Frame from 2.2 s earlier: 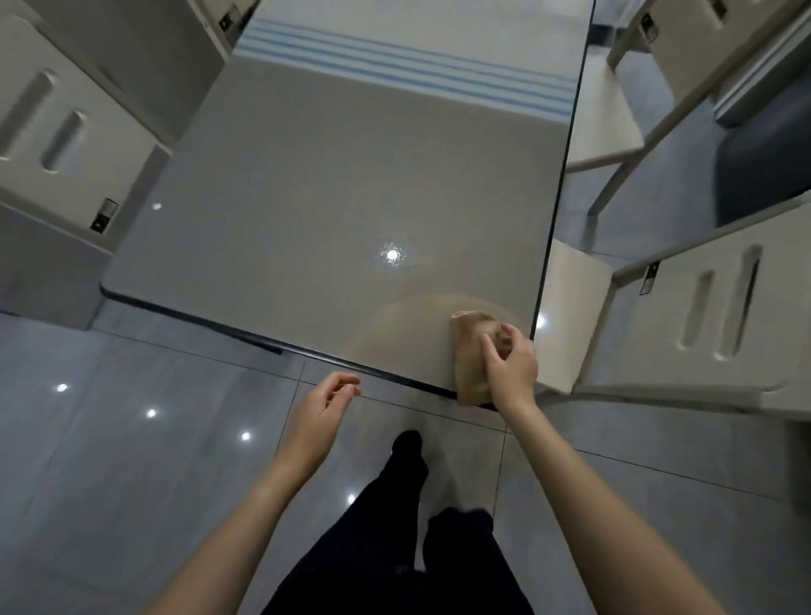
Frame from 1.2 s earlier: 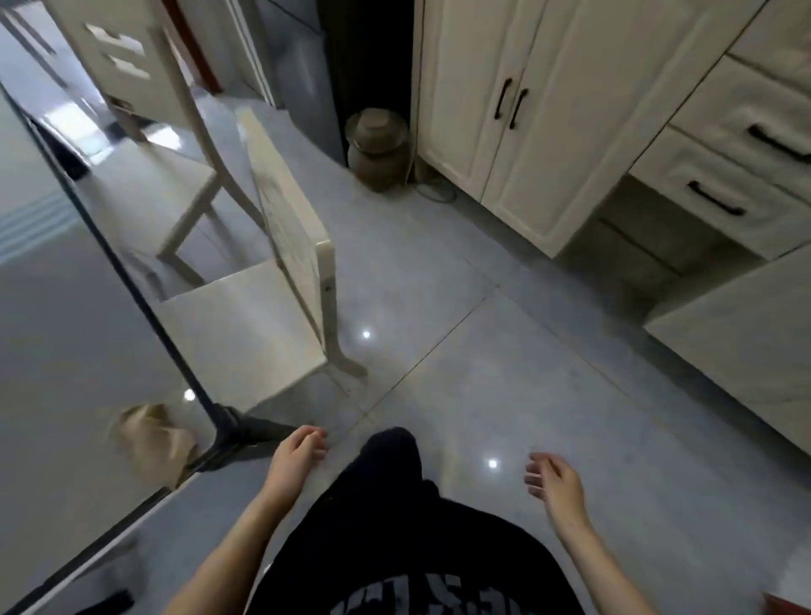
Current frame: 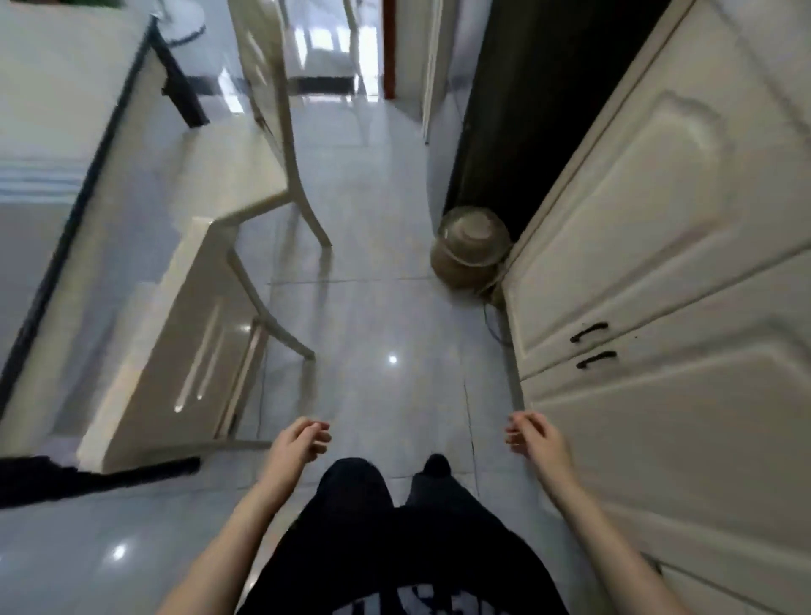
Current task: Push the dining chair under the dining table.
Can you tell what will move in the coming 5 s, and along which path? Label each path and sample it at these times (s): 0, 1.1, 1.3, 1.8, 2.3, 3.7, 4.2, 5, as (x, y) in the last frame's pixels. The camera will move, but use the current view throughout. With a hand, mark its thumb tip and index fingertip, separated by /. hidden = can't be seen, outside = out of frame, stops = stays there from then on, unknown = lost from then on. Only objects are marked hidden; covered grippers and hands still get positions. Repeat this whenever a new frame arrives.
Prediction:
cream dining chair: (184, 355) (184, 358) (189, 356) (174, 342) (152, 348) (120, 372) stops
left hand: (316, 426)/(329, 434) (120, 346)/(123, 384) (110, 349)/(125, 388) (53, 332)/(98, 356) outside/(36, 347) (126, 255)/(131, 253) (269, 249)/(277, 251) (285, 123)/(292, 128)
right hand: (515, 419)/(507, 426) (150, 274)/(187, 265) (157, 272)/(186, 259) (100, 212)/(136, 219) (27, 199)/(74, 215) (259, 171)/(248, 179) (424, 205)/(417, 209) (425, 107)/(417, 109)

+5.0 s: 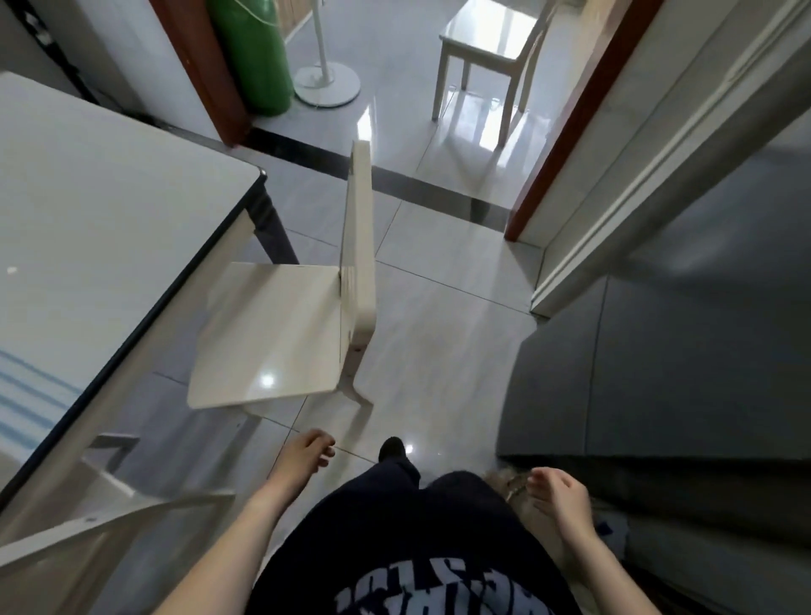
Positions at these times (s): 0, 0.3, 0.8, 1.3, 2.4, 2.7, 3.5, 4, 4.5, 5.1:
cream dining chair: (317, 311) (317, 311) (324, 297) (313, 308) (232, 327) (222, 328) (208, 312) (214, 302) (209, 307) (209, 307)
left hand: (327, 440)/(335, 449) (334, 388)/(347, 391) (352, 260)/(347, 269) (338, 258)/(352, 297) (87, 320)/(96, 362) (59, 318)/(69, 359) (46, 295)/(62, 335) (77, 289)/(91, 323) (174, 245)/(174, 249) (338, 304)/(350, 303)
right hand: (539, 478)/(526, 480) (499, 344)/(488, 347) (365, 174)/(353, 175) (339, 183)/(355, 186) (188, 219)/(221, 229) (164, 215)/(202, 225) (147, 187)/(168, 197) (166, 187)/(199, 196) (285, 165)/(276, 172) (512, 239)/(503, 245)

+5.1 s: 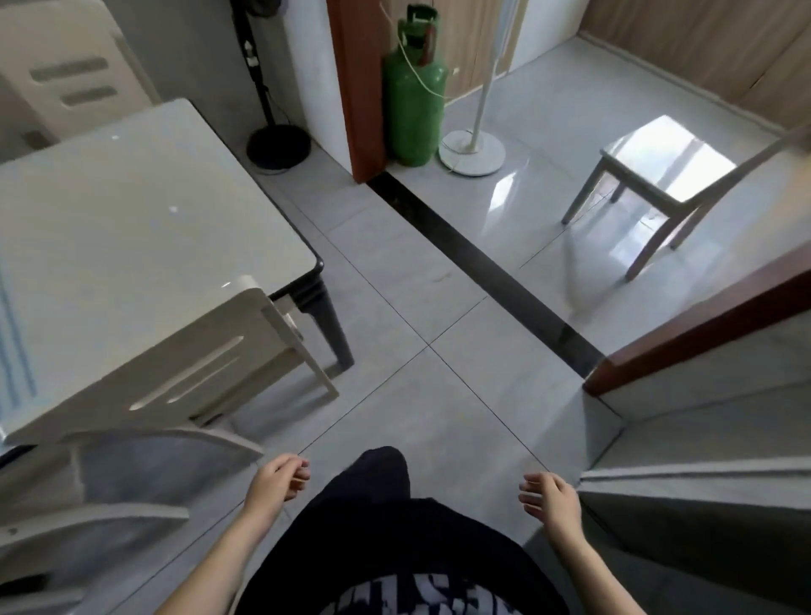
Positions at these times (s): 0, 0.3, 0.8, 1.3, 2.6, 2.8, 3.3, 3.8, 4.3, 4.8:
cream dining chair: (73, 76) (73, 76) (73, 76) (73, 76) (73, 76) (73, 76) (73, 76) (76, 67) (68, 73) (51, 69)
left hand: (297, 465)/(307, 472) (311, 435)/(321, 440) (356, 293)/(364, 295) (397, 212)/(404, 214) (239, 99)/(247, 101) (220, 91)/(229, 93) outside outside/(23, 5) (33, 1)/(50, 20) outside/(52, 20)
right hand: (540, 484)/(525, 485) (525, 387)/(512, 388) (535, 265)/(527, 267) (529, 175)/(525, 180) (318, 53)/(315, 54) (279, 35)/(276, 35) outside outside outside outside

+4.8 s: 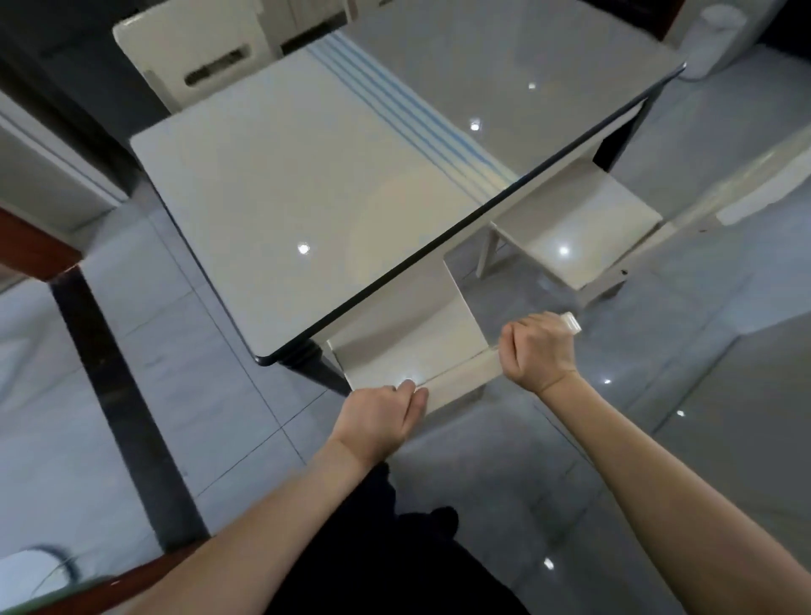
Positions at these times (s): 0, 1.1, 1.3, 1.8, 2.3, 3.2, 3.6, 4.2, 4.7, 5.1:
cream dining chair: (437, 361) (433, 319) (431, 318) (430, 306) (416, 295) stops
left hand: (421, 390)/(405, 400) (393, 309)/(387, 347) (390, 308)/(386, 345) (386, 289)/(384, 323) (363, 275)/(372, 308) (371, 270)/(375, 291) (490, 236)/(489, 227) (580, 310)/(589, 315) (687, 216)/(699, 218) (781, 143)/(778, 149)
right hand: (512, 324)/(520, 349) (494, 247)/(512, 266) (492, 249)/(513, 267) (481, 218)/(503, 235) (458, 201)/(479, 221) (468, 206)/(472, 226) (612, 282)/(606, 282) (796, 386)/(789, 386) outside outside

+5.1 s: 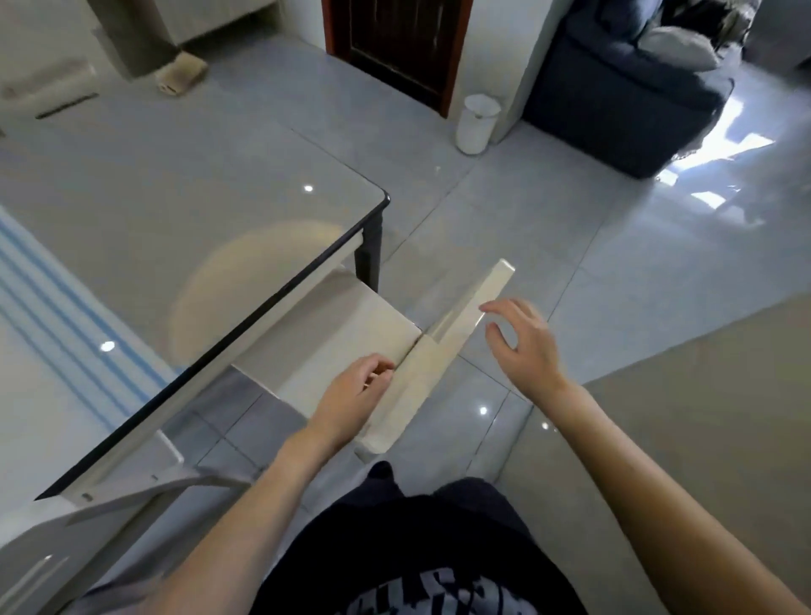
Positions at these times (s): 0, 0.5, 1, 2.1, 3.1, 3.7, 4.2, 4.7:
cream dining chair: (387, 355) (385, 350) (384, 353) (349, 330) (327, 319) (317, 312) (306, 312) (314, 307)
left hand: (393, 372)/(398, 371) (420, 362)/(420, 366) (404, 370)/(412, 403) (332, 316)/(336, 346) (280, 292)/(293, 320) (265, 283)/(276, 310) (240, 287)/(244, 316) (242, 289)/(248, 310)
right hand: (491, 321)/(483, 312) (469, 291)/(479, 304) (463, 286)/(484, 293) (401, 234)/(422, 246) (362, 215)/(381, 229) (348, 208)/(368, 224) (333, 211)/(355, 227) (333, 212)/(350, 227)

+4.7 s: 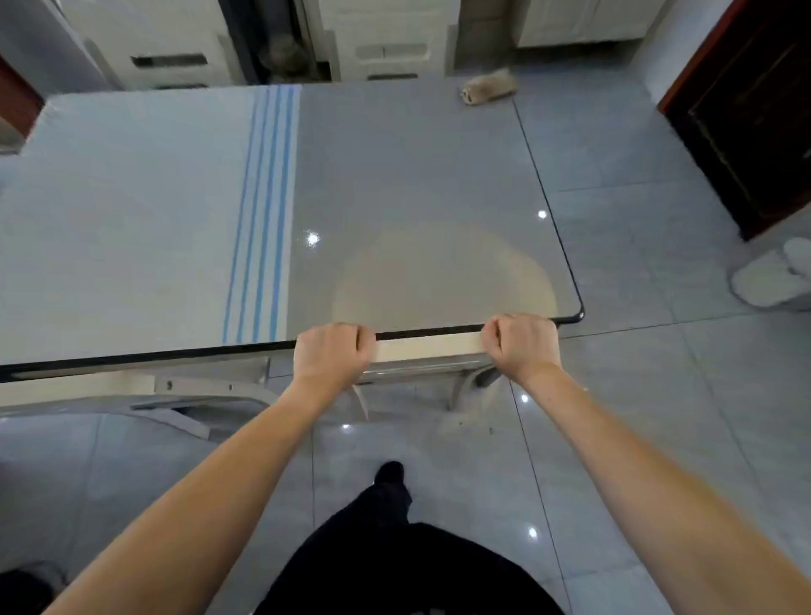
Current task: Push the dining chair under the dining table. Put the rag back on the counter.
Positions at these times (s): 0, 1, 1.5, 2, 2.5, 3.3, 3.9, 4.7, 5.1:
cream dining chair: (428, 359) (384, 354) (384, 354) (384, 354) hidden hidden hidden hidden hidden
left hand: (357, 333)/(345, 357) (540, 466)/(546, 476) (551, 435)/(554, 447) (730, 341)/(744, 350) (751, 322)/(758, 330) (694, 175)/(703, 175) (647, 112)/(651, 108) (505, 113)/(484, 117) (507, 131)/(482, 129)
right hand: (491, 322)/(501, 341) outside (777, 609)/(763, 604) outside outside outside (691, 49)/(693, 51) (494, 66)/(480, 69) (488, 90)/(482, 85)

